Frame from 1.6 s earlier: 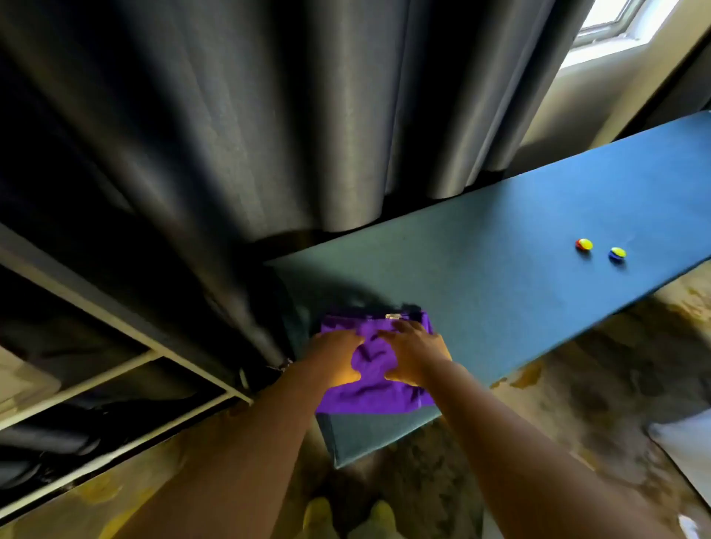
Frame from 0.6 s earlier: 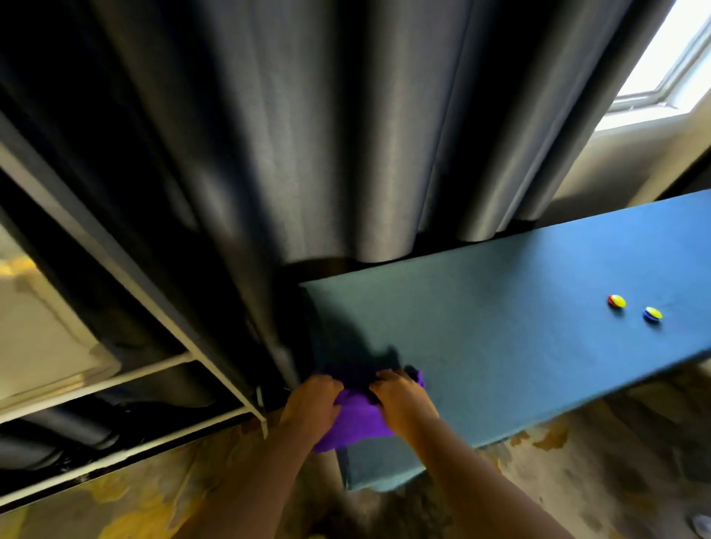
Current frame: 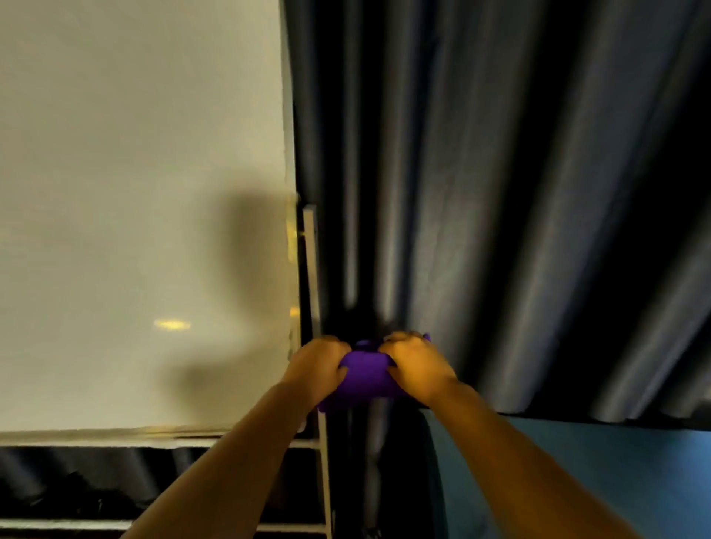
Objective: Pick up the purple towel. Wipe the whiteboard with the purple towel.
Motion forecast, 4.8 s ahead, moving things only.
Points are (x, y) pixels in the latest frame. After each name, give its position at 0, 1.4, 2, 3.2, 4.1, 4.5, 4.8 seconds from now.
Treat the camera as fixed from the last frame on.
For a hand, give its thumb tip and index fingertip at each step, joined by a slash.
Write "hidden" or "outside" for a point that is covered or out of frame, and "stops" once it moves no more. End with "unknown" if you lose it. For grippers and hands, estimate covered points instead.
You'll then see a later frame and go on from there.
purple towel: (366, 374) (256, 5) outside outside (265, 66) (265, 129) (263, 114)
left hand: (346, 362)/(346, 355) outside outside outside outside (230, 39)/outside (227, 71)/(214, 31)
right hand: (393, 360)/(379, 349) outside outside outside (246, 47)/(284, 6) (247, 105)/(291, 73) (247, 92)/(283, 56)

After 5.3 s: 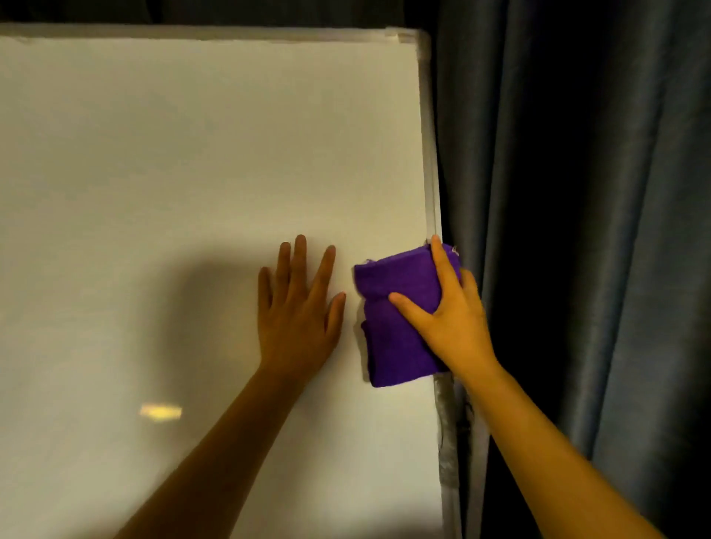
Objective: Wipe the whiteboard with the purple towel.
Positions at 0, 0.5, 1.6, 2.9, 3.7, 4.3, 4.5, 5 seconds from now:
purple towel: (407, 315) (410, 326) (426, 503) outside outside outside outside outside
left hand: (343, 295)/(324, 253) (336, 321)/(318, 274) (348, 370)/(338, 318) outside outside outside outside outside
right hand: (393, 283)/(440, 231) (397, 302)/(457, 251) (391, 497)/(439, 437) outside/(446, 527) outside outside outside outside

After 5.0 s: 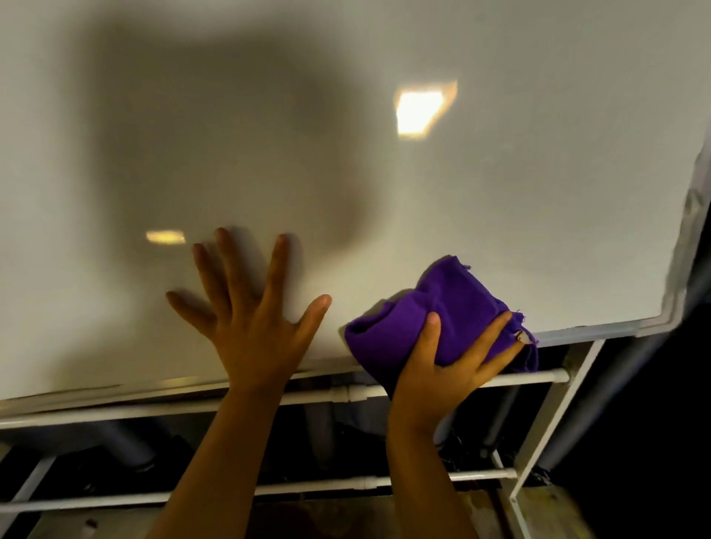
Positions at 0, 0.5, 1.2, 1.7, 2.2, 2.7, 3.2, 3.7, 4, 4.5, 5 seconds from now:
purple towel: (435, 326) (375, 345) (145, 373) (48, 379) outside outside outside outside outside outside outside
left hand: (321, 293)/(265, 237) (249, 312)/(189, 246) (45, 355)/outside outside outside outside outside outside outside outside outside
right hand: (430, 312)/(499, 313) (366, 331)/(455, 330) (124, 363)/(217, 369) unknown

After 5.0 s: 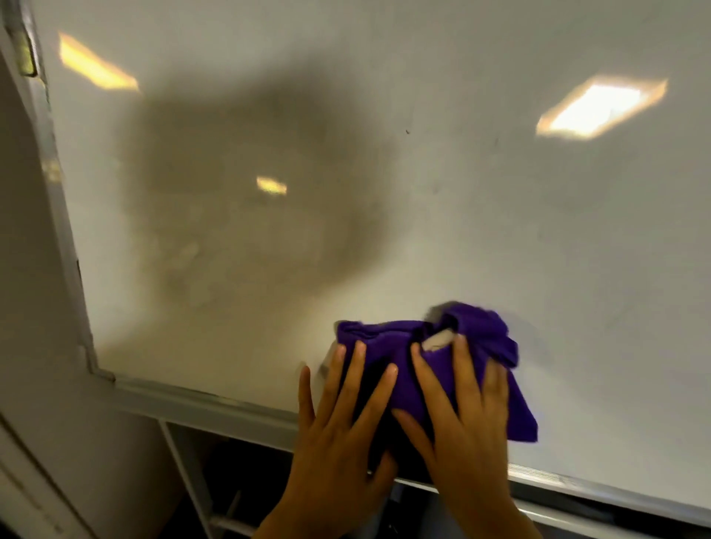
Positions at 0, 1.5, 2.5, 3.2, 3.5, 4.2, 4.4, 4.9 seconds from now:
purple towel: (433, 378) (194, 313) (125, 227) (107, 199) (96, 184) (100, 193) (100, 196) (99, 132)
left hand: (393, 436)/(384, 357) (238, 311)/(158, 313) (142, 235)/(78, 213) unknown
right hand: (400, 390)/(417, 337) (367, 314)/(366, 241) (284, 244)/(294, 182) unknown

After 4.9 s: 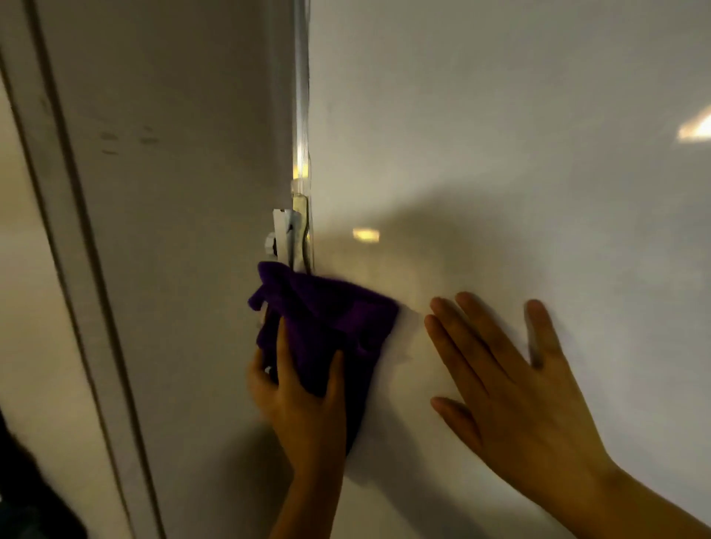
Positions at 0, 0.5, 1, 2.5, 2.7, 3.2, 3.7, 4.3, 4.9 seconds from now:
purple towel: (324, 339) (313, 212) (342, 158) (331, 73) (335, 3) outside outside outside outside
left hand: (339, 346)/(279, 320) (319, 203)/(267, 175) (344, 128)/(313, 122) (332, 31)/(312, 43) outside outside outside outside outside
right hand: (434, 391)/(441, 314) (422, 375)/(427, 305) (411, 269)/(431, 215) (388, 103)/(416, 48) (397, 115)/(421, 47) outside outside outside outside

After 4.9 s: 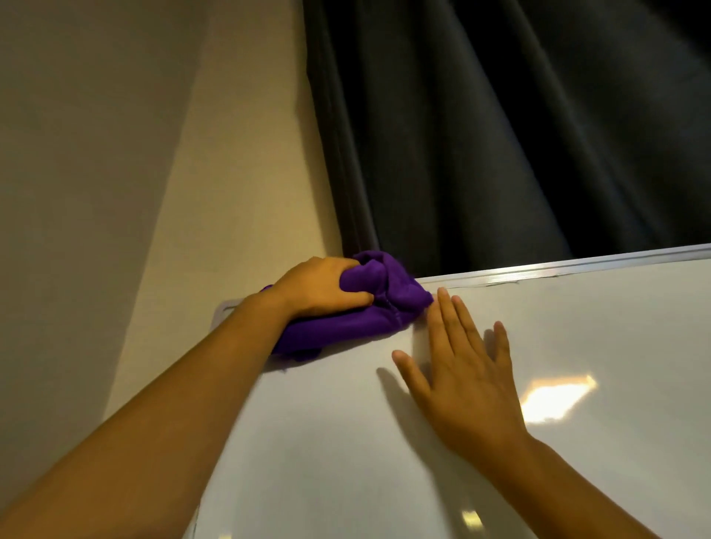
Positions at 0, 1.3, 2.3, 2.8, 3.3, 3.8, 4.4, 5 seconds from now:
purple towel: (353, 308) (379, 309) (696, 275) outside outside outside outside outside
left hand: (382, 290)/(372, 275) (324, 252)/(298, 222) (488, 219)/(447, 271) (607, 212)/(564, 254) (623, 227)/(567, 232) outside/(677, 225) outside/(657, 224) outside
right hand: (408, 343)/(440, 278) (323, 253)/(320, 209) (661, 240)/(600, 218) outside/(663, 202) outside outside outside outside

